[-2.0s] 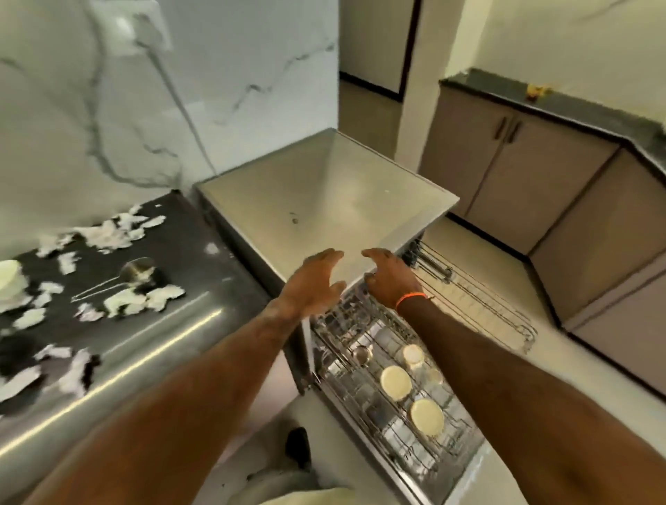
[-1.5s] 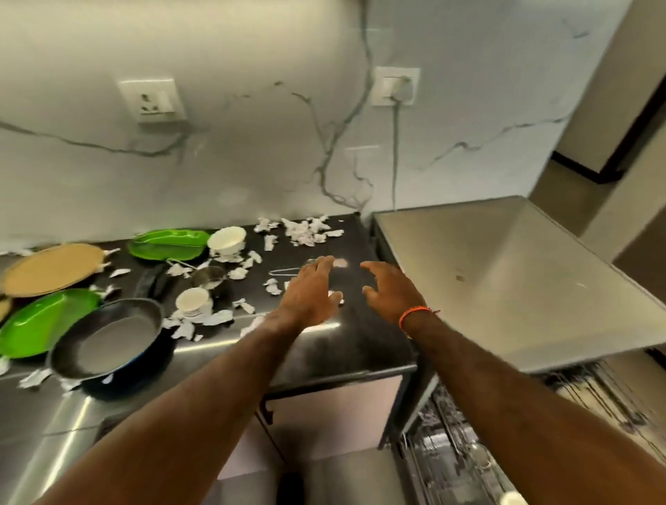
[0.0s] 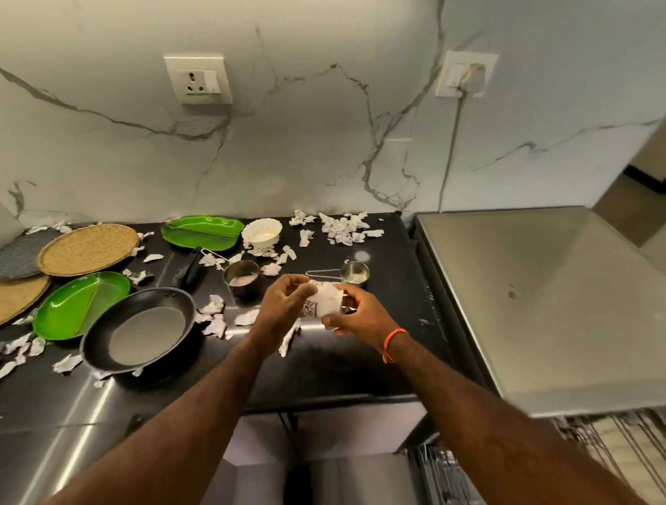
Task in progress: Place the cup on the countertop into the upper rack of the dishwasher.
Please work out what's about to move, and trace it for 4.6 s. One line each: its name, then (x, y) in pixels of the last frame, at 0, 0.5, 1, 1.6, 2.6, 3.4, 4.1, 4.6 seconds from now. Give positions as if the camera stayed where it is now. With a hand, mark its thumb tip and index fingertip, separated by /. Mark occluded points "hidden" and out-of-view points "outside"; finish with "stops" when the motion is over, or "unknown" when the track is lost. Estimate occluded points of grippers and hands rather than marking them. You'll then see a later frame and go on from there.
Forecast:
small white patterned cup: (325, 300) (544, 380) outside (575, 484) (566, 486) (567, 498) stops
left hand: (317, 287)/(310, 284) (510, 369)/(508, 351) (658, 480)/(650, 455) (579, 483)/(571, 477) (566, 474)/(564, 477) (634, 501)/(623, 460) (441, 362)/(422, 311) (315, 305)/(301, 268)
right hand: (324, 322)/(331, 289) (515, 393)/(542, 361) (650, 493)/outside (588, 494)/(586, 482) (583, 497)/(579, 485) outside/(652, 497) (469, 361)/(460, 332) (346, 300)/(343, 275)

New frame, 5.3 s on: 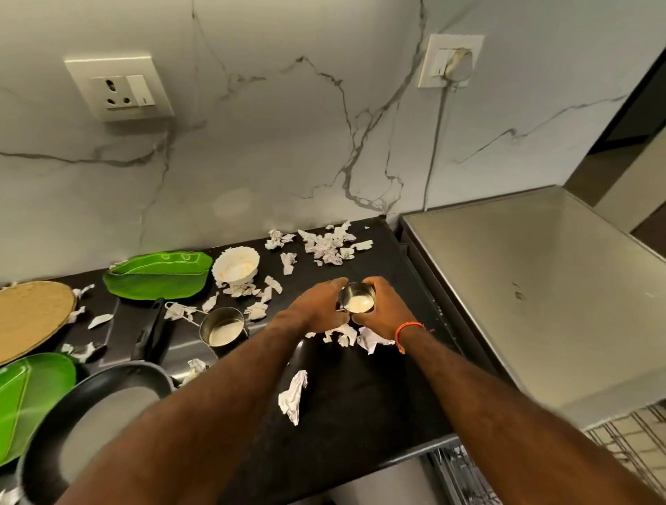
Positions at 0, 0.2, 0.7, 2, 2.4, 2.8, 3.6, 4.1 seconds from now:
small steel measuring cup: (358, 299) (381, 300) (495, 316) outside outside outside stops
left hand: (347, 317)/(345, 279) (377, 317)/(380, 301) (513, 318)/(517, 321) outside outside outside (634, 499)/(597, 491) (387, 434)/(373, 421)
right hand: (355, 320)/(364, 285) (377, 324)/(385, 285) (501, 372)/(503, 369) outside outside outside (653, 490)/(633, 447) (424, 415)/(409, 379)

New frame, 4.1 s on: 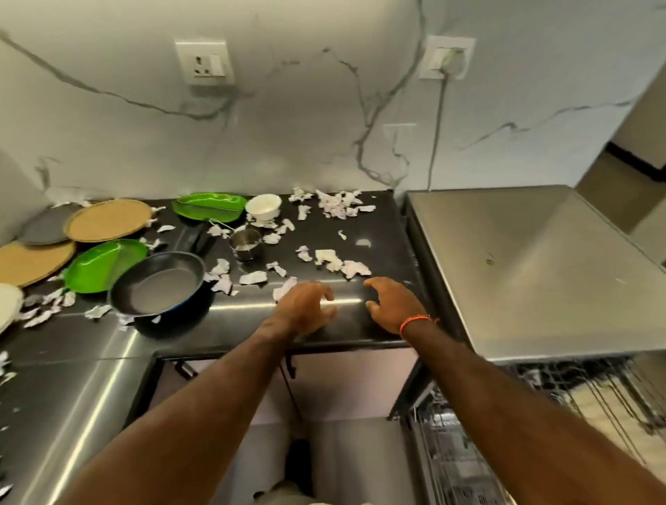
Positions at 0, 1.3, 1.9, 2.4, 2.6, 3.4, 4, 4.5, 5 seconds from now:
larger steel measuring cup: (246, 244) (269, 238) (379, 263) (542, 356) (593, 401) (588, 427) (601, 423) (594, 423) (587, 423)
left hand: (338, 310)/(332, 303) (254, 231)/(250, 234) (387, 273)/(382, 254) (547, 387)/(543, 355) (613, 434)/(623, 395) (605, 433)/(615, 414) (628, 431)/(626, 403) (610, 420)/(603, 405) (425, 341)/(421, 307)
right hand: (369, 306)/(366, 285) (259, 250)/(279, 230) (383, 283)/(430, 246) (571, 399)/(575, 384) (623, 450)/(630, 439) (626, 464)/(619, 456) (644, 468)/(639, 458) (644, 436)/(643, 413) (457, 341)/(457, 319)

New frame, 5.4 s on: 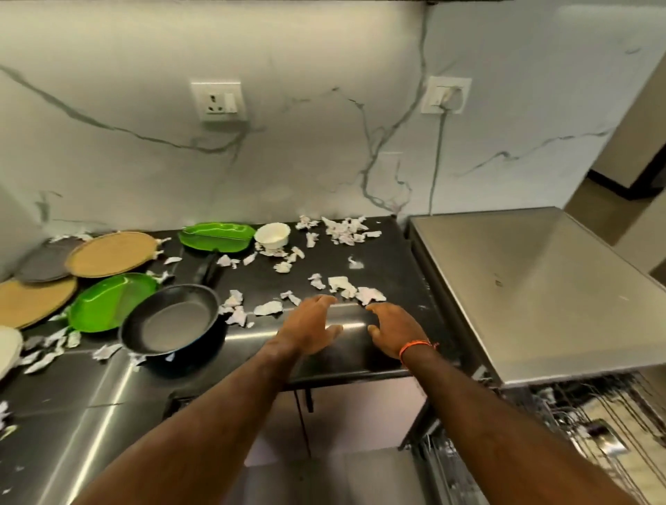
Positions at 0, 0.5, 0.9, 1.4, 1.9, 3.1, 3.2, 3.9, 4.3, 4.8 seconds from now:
white scalloped bowl: (273, 236) (273, 236) (273, 236) (276, 231) (277, 235) (543, 373) (588, 404) outside outside outside
left hand: (342, 328)/(334, 298) (282, 283)/(269, 256) (270, 250)/(254, 233) (276, 242)/(260, 223) (277, 237)/(258, 224) (546, 406)/(542, 355) (598, 439)/(586, 377) outside outside outside
right hand: (371, 329)/(368, 307) (320, 289)/(315, 269) (297, 245)/(294, 221) (287, 240)/(285, 227) (288, 237)/(287, 232) (552, 413)/(573, 365) (599, 451)/(628, 404) outside outside outside

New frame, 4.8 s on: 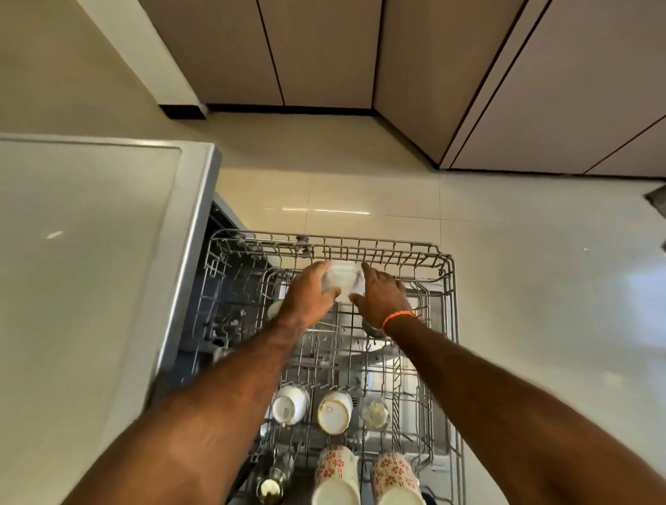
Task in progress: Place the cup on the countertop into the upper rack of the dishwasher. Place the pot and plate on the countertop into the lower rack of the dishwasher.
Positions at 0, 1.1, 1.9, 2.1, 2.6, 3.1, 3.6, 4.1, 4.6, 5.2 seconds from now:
upper wire dishwasher rack: (328, 364) (328, 364) (328, 364) (328, 364) (328, 364) (328, 364) (339, 366) (313, 363) (239, 364) (195, 354)
left hand: (337, 294)/(327, 262) outside outside outside outside (606, 447)/(533, 464) (487, 434)/(447, 398) (439, 429)/(409, 394) (346, 418)/(321, 391) (218, 412)/(196, 374)
right hand: (350, 295)/(366, 261) outside outside outside (631, 466)/(554, 435) (563, 326)/(503, 324) (466, 319)/(446, 337) (436, 319)/(419, 333) (367, 309)/(342, 325) (262, 300)/(225, 322)

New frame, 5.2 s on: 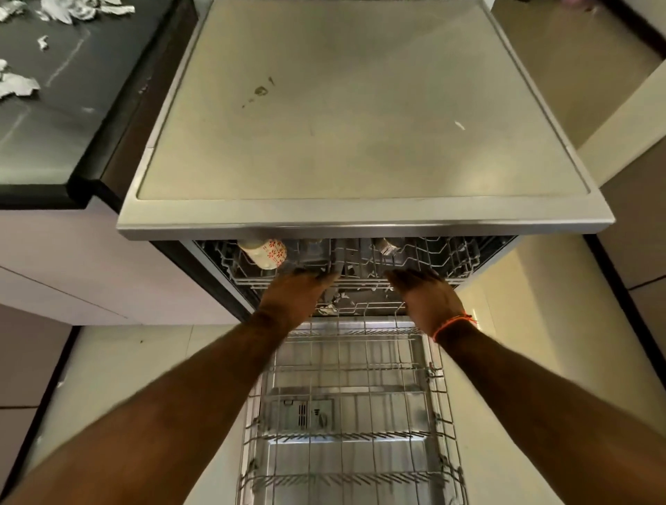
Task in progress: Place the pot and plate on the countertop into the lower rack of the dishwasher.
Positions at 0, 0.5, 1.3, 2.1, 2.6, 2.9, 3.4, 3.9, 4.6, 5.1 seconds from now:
left hand: (310, 285)/(340, 259) (338, 286)/(329, 249) outside unknown
right hand: (414, 306)/(387, 275) (407, 279)/(388, 248) outside/(442, 499) unknown

